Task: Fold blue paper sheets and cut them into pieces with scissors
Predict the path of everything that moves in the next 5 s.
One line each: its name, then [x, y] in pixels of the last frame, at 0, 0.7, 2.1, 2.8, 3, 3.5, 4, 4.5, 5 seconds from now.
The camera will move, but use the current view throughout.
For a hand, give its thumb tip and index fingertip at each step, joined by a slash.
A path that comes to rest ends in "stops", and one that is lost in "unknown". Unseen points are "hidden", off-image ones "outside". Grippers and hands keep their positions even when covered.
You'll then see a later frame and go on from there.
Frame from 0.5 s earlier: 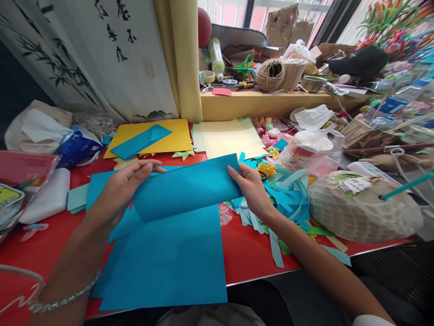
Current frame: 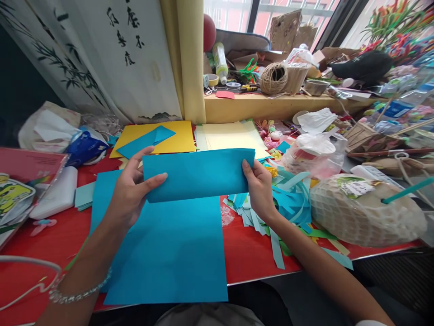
right hand: [244, 162]/[242, 172] [241, 161]/[237, 156] [249, 156]/[246, 165] [249, 158]/[243, 163] [248, 158]/[244, 164] [248, 158]/[245, 164] [250, 156]/[248, 168] [249, 156]/[247, 168] [244, 158]/[240, 167]

